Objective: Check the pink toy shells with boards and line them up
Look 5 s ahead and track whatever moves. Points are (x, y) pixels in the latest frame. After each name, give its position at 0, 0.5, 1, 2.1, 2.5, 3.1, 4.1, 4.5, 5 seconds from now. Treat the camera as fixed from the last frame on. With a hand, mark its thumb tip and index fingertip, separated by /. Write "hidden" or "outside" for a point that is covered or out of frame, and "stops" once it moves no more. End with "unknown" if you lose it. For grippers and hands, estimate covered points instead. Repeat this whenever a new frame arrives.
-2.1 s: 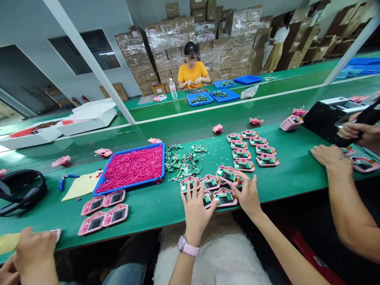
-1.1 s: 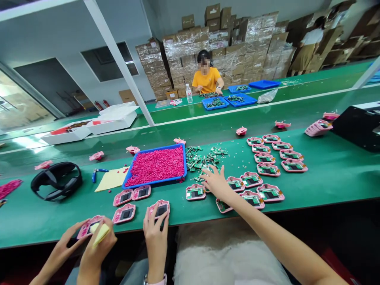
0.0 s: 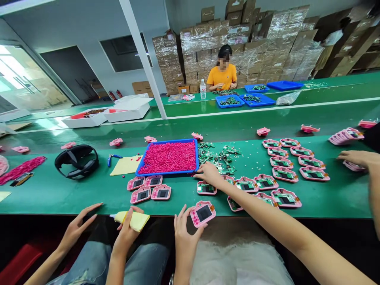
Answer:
pink toy shell with screen: (203, 213) (206, 221) (224, 234) (237, 233) (238, 223) (235, 222) (241, 225) (238, 224) (218, 227)
left hand: (201, 222)/(192, 209) (204, 230)/(195, 215) (217, 233)/(209, 218) unknown
right hand: (194, 175)/(195, 174) (202, 185)/(203, 185) (211, 227)/(205, 228) (220, 223)/(216, 220) (236, 219)/(230, 221) (238, 219)/(234, 222) (241, 217)/(234, 220) (227, 212)/(228, 216) (232, 166)/(229, 159)

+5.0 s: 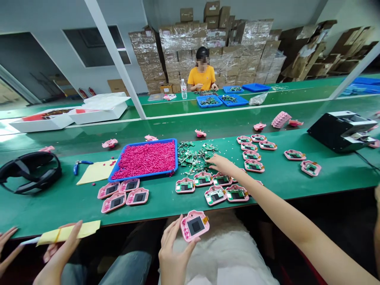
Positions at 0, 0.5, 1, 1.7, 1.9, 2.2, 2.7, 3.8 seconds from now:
pink toy shell with screen: (195, 226) (194, 225) (191, 220) (204, 226) (204, 225) (203, 222) (197, 211) (190, 196)
small green circuit board: hidden (209, 163) (214, 174) (205, 224) (204, 225) (202, 223) (195, 212) (191, 200)
left hand: (193, 235)/(181, 218) (189, 231)/(182, 218) (190, 232)/(178, 215) (79, 228)/(94, 211) (62, 225)/(84, 216) (166, 221)/(165, 214) (191, 210)/(190, 207) (150, 205)/(149, 202)
right hand: (207, 164)/(204, 158) (229, 162)/(226, 158) (214, 180)/(213, 178) (215, 224)/(211, 217) (214, 225)/(209, 218) (211, 220)/(206, 210) (207, 214)/(205, 202) (193, 174)/(190, 172)

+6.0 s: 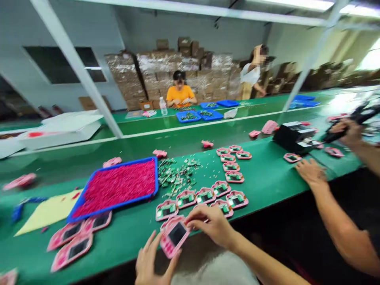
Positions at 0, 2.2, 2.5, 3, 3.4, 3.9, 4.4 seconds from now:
pink toy shell with screen: (175, 236) (183, 269) (180, 269) (187, 265) (186, 265) (184, 266) (185, 258)
right hand: (186, 227)/(184, 225) (187, 177)/(186, 175) (198, 166)/(196, 168) (202, 186)/(201, 182) (194, 185)/(191, 186) (203, 179)/(197, 174) (205, 208)/(203, 205)

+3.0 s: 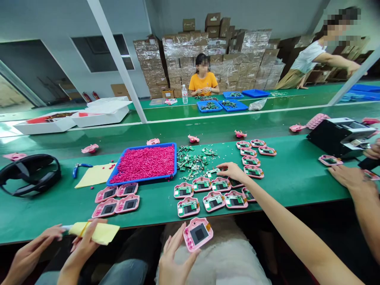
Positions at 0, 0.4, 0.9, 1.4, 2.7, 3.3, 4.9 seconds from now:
pink toy shell with screen: (198, 234) (197, 234) (195, 234) (197, 228) (204, 238) (201, 232) (165, 195)
small green circuit board: hidden hidden hidden (216, 187) (203, 236) (201, 229) (165, 193)
left hand: (195, 247)/(186, 226) (195, 247)/(185, 226) (192, 247)/(183, 227) (194, 240)/(184, 223) (196, 242)/(187, 225) (106, 207)/(104, 211) unknown
right hand: (217, 173)/(216, 169) (209, 171)/(207, 172) (218, 166)/(212, 162) (219, 192)/(217, 189) (216, 240)/(207, 230) (208, 228)/(203, 219) (212, 167)/(209, 165)

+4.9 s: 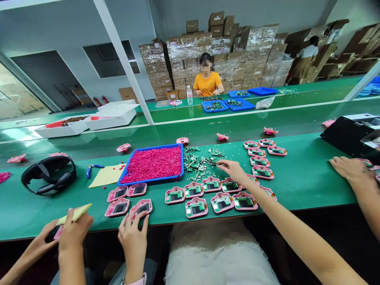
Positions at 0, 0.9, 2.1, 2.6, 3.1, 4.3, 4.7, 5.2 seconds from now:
pink toy shell with screen: hidden (154, 220) hidden (201, 217) (209, 234) (208, 239) (210, 236) (212, 235)
right hand: (219, 167)/(216, 165) (211, 167)/(208, 168) (183, 187)/(180, 185) (183, 229)/(186, 221) (202, 219)/(196, 217) (205, 231)/(198, 231) (200, 229)/(198, 222) (201, 225)/(203, 222)

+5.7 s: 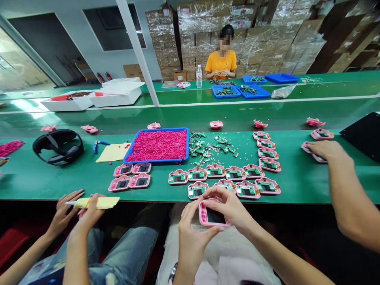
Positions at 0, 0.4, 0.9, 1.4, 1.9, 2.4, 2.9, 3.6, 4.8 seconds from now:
left hand: (220, 223)/(205, 200) (219, 225)/(201, 199) (154, 208)/(149, 200) (176, 212)/(162, 202) (220, 222)/(199, 205) (222, 229)/(202, 206) (222, 229)/(200, 207) (224, 232)/(203, 207) (226, 232)/(205, 209)
right hand: (203, 203)/(203, 199) (204, 203)/(201, 203) (203, 207)/(200, 204) (203, 208)/(200, 213) (202, 210)/(201, 211) (203, 210)/(201, 211) (204, 209)/(202, 212) (200, 207)/(206, 204) (206, 207)/(202, 209)

